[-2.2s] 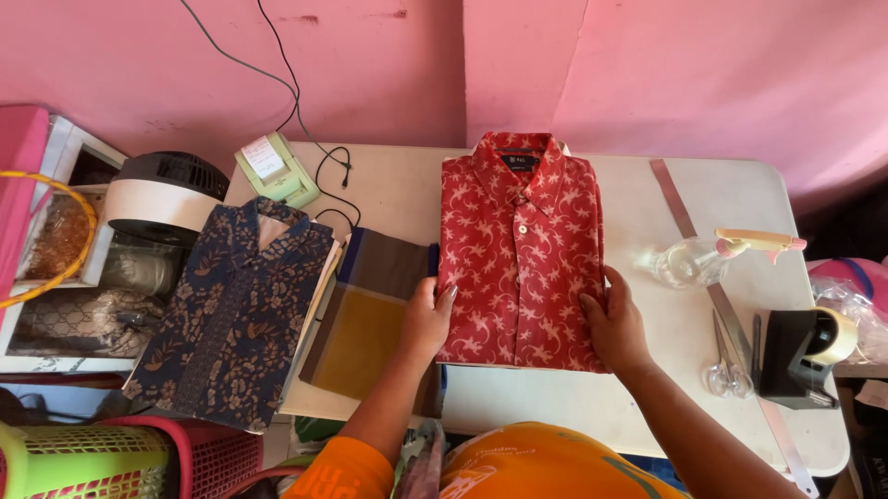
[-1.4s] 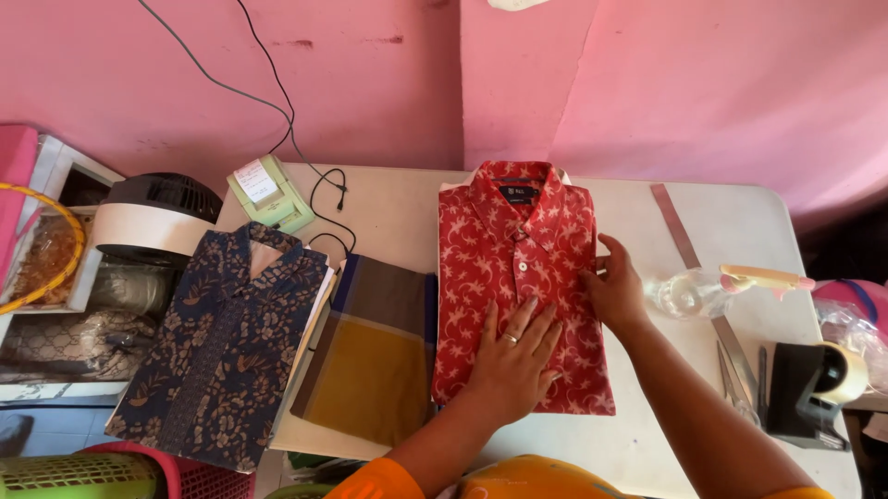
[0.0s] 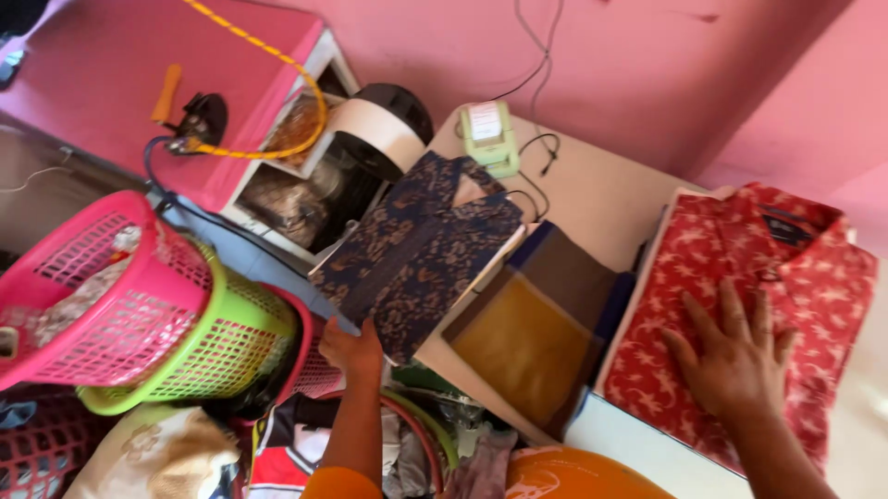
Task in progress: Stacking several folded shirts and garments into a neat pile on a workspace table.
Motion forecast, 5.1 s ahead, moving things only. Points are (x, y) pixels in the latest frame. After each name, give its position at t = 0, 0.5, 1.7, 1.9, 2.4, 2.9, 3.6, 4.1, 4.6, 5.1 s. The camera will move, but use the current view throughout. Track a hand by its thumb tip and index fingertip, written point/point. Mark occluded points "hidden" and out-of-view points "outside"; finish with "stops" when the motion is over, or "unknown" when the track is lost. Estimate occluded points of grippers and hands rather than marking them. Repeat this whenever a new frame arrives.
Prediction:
navy floral batik shirt: (416, 254) (413, 259) (471, 360) (492, 371) (806, 296) (747, 343) (751, 356) (752, 345) (742, 337) (744, 343)
left hand: (368, 320)/(332, 320) (367, 310)/(356, 317) (347, 391)/(407, 385) (402, 378)/(414, 366) (671, 309)/(676, 245) (632, 346)/(632, 308) (656, 374)/(643, 352) (649, 364)/(636, 340) (770, 428)/(791, 382) (744, 427)/(772, 376)
right hand: (665, 332)/(690, 297) (678, 338)/(706, 305) (528, 385)/(526, 347) (558, 382)/(549, 339) outside (788, 427)/(821, 392) (810, 421)/(819, 408) (823, 425)/(846, 411) (807, 338)/(844, 329) (710, 285)/(725, 247)

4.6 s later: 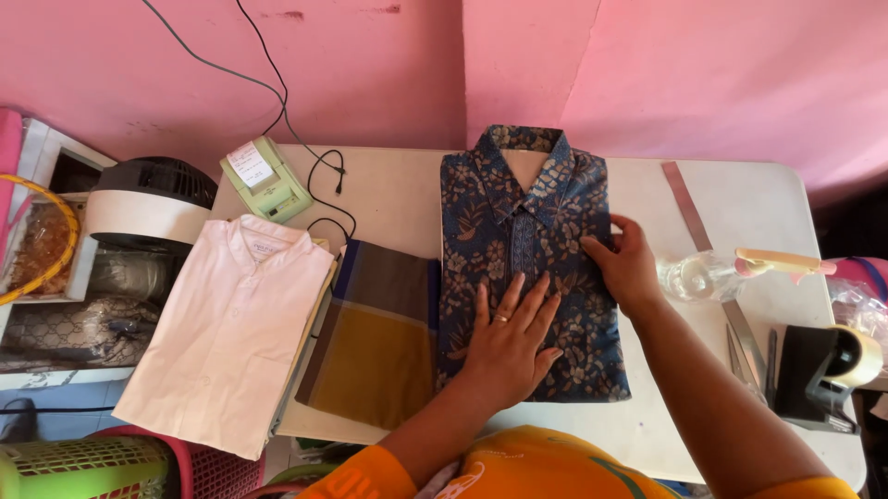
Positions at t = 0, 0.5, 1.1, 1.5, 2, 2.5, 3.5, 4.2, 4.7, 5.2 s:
white band-collar shirt: (229, 333) (229, 333) (229, 333) (269, 325) (224, 331) (314, 366) (508, 193) (528, 272) stops
left hand: (561, 344)/(560, 296) (553, 349)/(553, 296) (306, 362)/(285, 343) (210, 411)/(199, 429) (151, 401)/(171, 393) outside/(253, 459) (369, 285)/(348, 193) (450, 322)/(454, 310) (459, 300)/(442, 288) (464, 285)/(425, 254)
right hand: (579, 242)/(603, 220) (489, 235)/(487, 197) (496, 273)/(498, 229) (503, 313)/(505, 268) (476, 316)/(467, 293) (374, 379)/(369, 356) (603, 273)/(621, 182) (585, 332)/(601, 296) (600, 303)/(612, 284) (583, 261)/(605, 234)

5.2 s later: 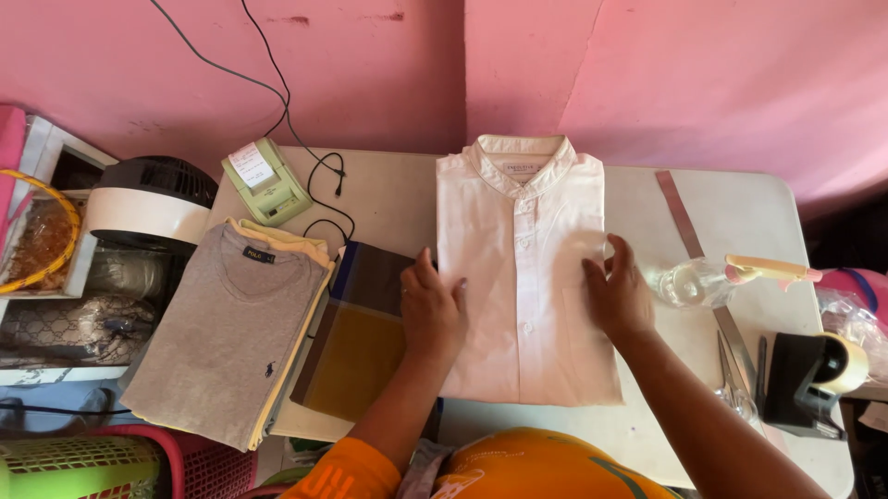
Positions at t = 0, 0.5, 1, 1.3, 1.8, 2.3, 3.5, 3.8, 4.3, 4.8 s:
gray folded T-shirt: (226, 333) (226, 333) (226, 333) (226, 333) (226, 333) (257, 318) (310, 399) (462, 284) (526, 275) (530, 284)
left hand: (464, 285)/(427, 252) (557, 370)/(552, 310) (554, 375)/(560, 329) (557, 380)/(562, 328) (302, 397)/(296, 375) (238, 405)/(225, 419) (192, 413)/(220, 379) (306, 331)/(324, 259) (454, 329)/(448, 299) (457, 338)/(448, 309)
right hand: (586, 264)/(609, 238) (487, 246)/(481, 213) (487, 240)/(484, 209) (479, 254)/(485, 208) (480, 254)/(488, 209) (314, 379)/(306, 364) (344, 399)/(330, 354) (558, 310)/(539, 220) (597, 350)/(603, 299) (601, 363)/(615, 311)

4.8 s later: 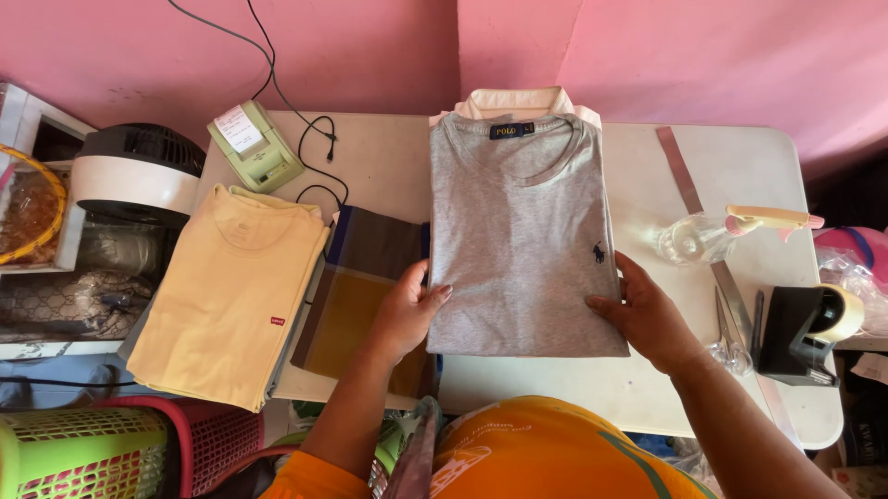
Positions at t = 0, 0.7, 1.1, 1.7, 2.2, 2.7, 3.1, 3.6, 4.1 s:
yellow folded T-shirt: (230, 294) (230, 294) (230, 294) (255, 289) (219, 300) (272, 327) (290, 370) (497, 177) (511, 237)
left hand: (447, 289)/(438, 264) (541, 341)/(554, 299) (510, 369)/(530, 329) (229, 392)/(219, 391) (212, 380)/(225, 380) (166, 419)/(216, 397) (122, 413)/(158, 354) (383, 303)/(390, 231) (434, 315)/(418, 268)
right hand: (589, 301)/(603, 252) (497, 226)/(484, 198) (495, 227)/(482, 199) (353, 297)/(338, 284) (246, 349)/(252, 357) (263, 385)/(277, 350) (335, 353)/(318, 320) (593, 283)/(582, 216) (582, 323)/(581, 271)

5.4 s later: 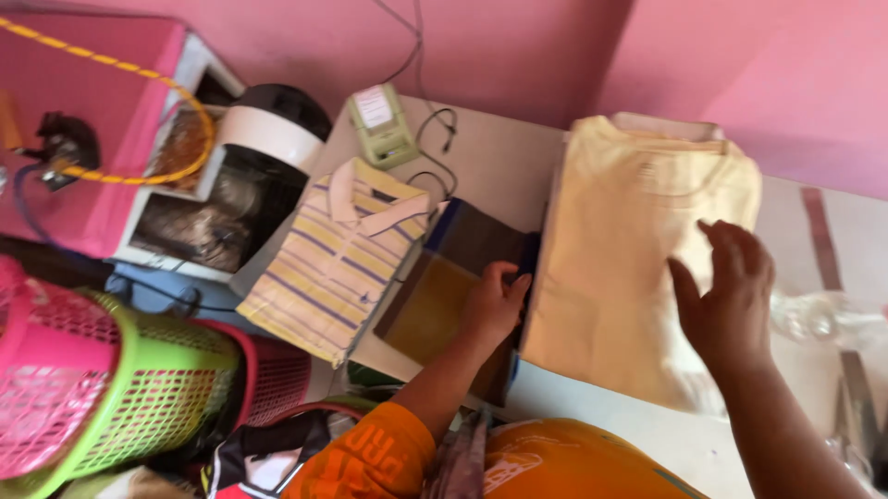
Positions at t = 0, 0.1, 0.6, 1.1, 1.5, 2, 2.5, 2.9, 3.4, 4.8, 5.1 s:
striped polo shirt: (337, 259) (337, 259) (343, 268) (329, 260) (344, 284) (360, 311) (446, 322) (680, 212) (633, 262) (620, 269) (629, 261)
left hand: (525, 282)/(513, 274) (462, 293)/(454, 283) (295, 333)/(280, 343) (288, 324)/(293, 321) (334, 370)/(345, 358) (307, 359)/(324, 355) (322, 256)/(326, 174) (563, 262)/(542, 197) (532, 298)/(520, 263) (548, 194)/(529, 171) (612, 196)/(617, 160)
right hand: (676, 266)/(703, 226) (600, 299)/(613, 248) (548, 306)/(567, 275) (381, 348)/(384, 338) (381, 324)/(385, 313) (386, 349)/(383, 299) (564, 323)/(555, 250) (746, 320)/(784, 210) (683, 351)/(709, 298) (704, 199)/(721, 172) (650, 195)/(676, 164)

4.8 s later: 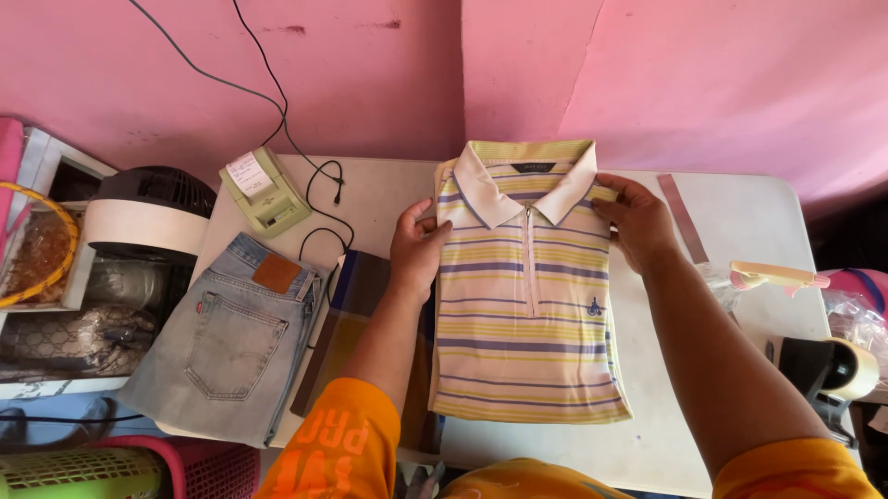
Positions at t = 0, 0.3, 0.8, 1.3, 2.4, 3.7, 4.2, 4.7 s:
mustard, gray and blue folded cloth: (358, 333) (358, 333) (358, 333) (358, 333) (381, 349) (329, 377) (397, 322) (323, 353)
folded light blue jeans: (229, 340) (229, 340) (229, 340) (229, 340) (229, 340) (229, 340) (228, 338) (303, 363)
left hand: (447, 225)/(426, 203) (500, 223)/(496, 190) (528, 239)/(507, 193) (528, 296)/(512, 245) (347, 403)/(338, 405) (298, 420)/(276, 394) (291, 394)/(282, 372) (378, 416)/(388, 392)
right hand: (590, 203)/(600, 175) (538, 213)/(553, 180) (534, 231)/(531, 196) (533, 266)/(531, 223) (546, 355)/(553, 305) (350, 396)/(362, 373) (415, 330)/(423, 316) (340, 386)/(337, 353)

